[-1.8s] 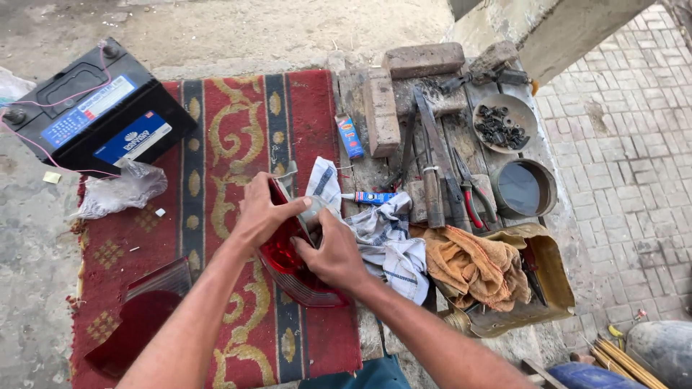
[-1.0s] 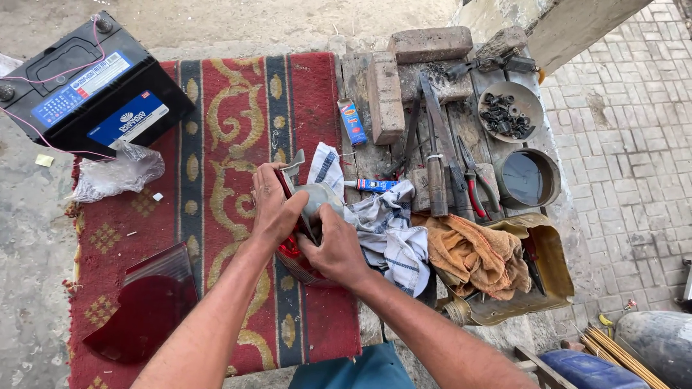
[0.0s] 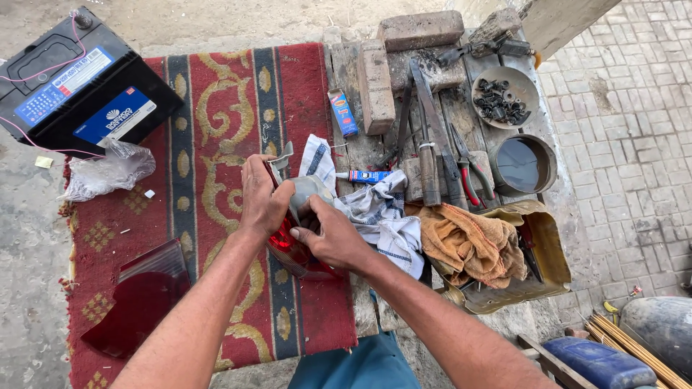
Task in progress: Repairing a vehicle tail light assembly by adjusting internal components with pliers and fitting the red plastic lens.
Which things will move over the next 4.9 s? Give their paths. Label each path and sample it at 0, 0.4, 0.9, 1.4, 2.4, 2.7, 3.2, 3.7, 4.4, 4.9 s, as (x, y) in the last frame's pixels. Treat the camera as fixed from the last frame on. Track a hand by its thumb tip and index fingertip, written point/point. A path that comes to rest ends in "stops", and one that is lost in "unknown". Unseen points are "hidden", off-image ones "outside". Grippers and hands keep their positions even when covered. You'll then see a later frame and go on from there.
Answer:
left hand: (289, 193)/(276, 166) (290, 191)/(276, 163) (292, 188)/(277, 159) (296, 185)/(280, 157) (297, 182)/(282, 153) (299, 181)/(283, 154) (296, 181)/(282, 160) (298, 179)/(283, 165) (298, 184)/(283, 160) (298, 184)/(284, 158)
right hand: (293, 229)/(298, 215) (293, 230)/(298, 214) (293, 229)/(298, 210) (302, 229)/(302, 208) (309, 228)/(306, 207) (309, 227)/(305, 207) (309, 237)/(307, 221) (315, 238)/(310, 226) (313, 248)/(308, 223) (331, 248)/(313, 225)

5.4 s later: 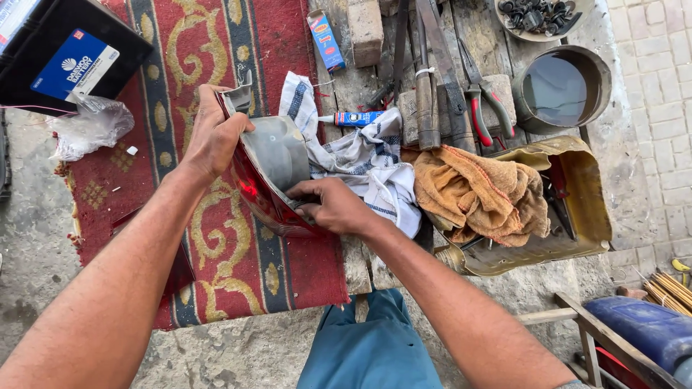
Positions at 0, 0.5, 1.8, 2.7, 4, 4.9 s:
left hand: (247, 126)/(230, 97) (251, 121)/(232, 94) (259, 108)/(240, 87) (255, 110)/(238, 88) (265, 116)/(251, 91) (283, 109)/(263, 85)
right hand: (298, 208)/(284, 195) (295, 198)/(290, 192) (293, 203)/(296, 187) (284, 210)/(297, 189) stops

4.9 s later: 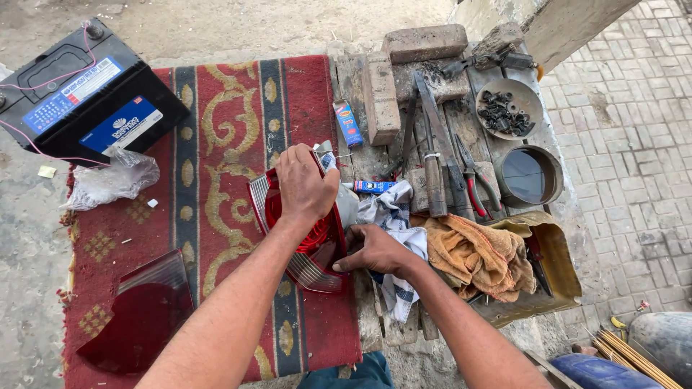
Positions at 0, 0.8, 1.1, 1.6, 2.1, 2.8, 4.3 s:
red and green handled pliers: (470, 171) (470, 171) (470, 171) (470, 171) (471, 174) (483, 102) (457, 73)
right hand: (331, 269)/(340, 251) (325, 264)/(328, 246) (323, 264)/(329, 247) (472, 159)/(480, 156) (464, 186)/(477, 167) (480, 120)/(484, 104) (468, 81)/(474, 78)

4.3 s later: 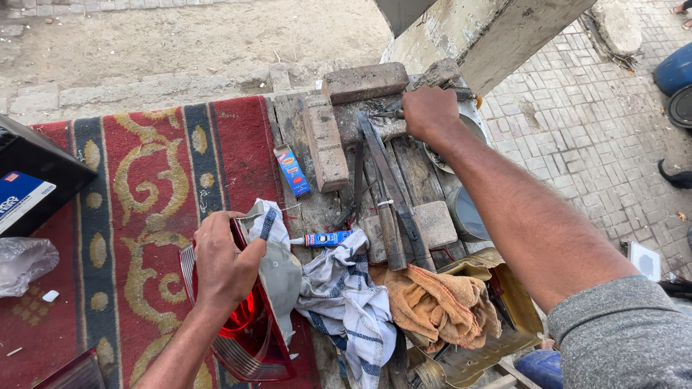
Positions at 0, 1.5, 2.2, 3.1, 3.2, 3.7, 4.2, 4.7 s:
right hand: (410, 122)/(415, 118) (410, 132)/(414, 133) (394, 115)/(401, 118) (377, 116)/(395, 111) (379, 122)/(396, 113) (402, 118)/(407, 117) (403, 109)/(405, 119) (404, 123)/(411, 120)

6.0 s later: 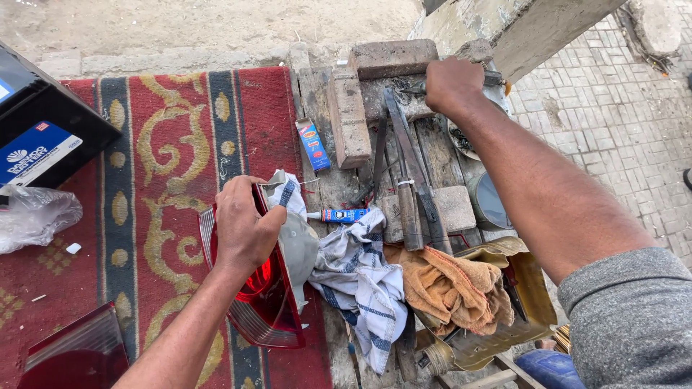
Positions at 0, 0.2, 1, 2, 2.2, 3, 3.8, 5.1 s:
right hand: (436, 93)/(440, 98) (440, 91)/(440, 93) (430, 91)/(439, 96) (428, 96)/(442, 97) (427, 104)/(441, 102) (437, 105)/(442, 103) (446, 100)/(443, 103) (435, 93)/(448, 99)

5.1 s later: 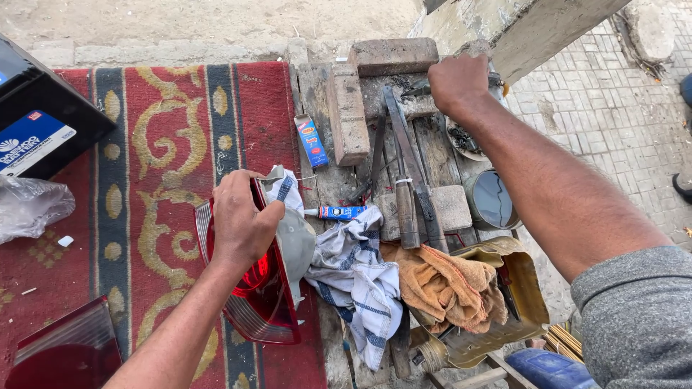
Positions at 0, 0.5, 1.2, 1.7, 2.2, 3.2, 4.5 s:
right hand: (434, 92)/(448, 98) (441, 99)/(450, 98) (426, 105)/(435, 100) (436, 100)/(430, 85) (435, 100)/(423, 83) (437, 99)/(438, 91) (442, 100)/(438, 94)

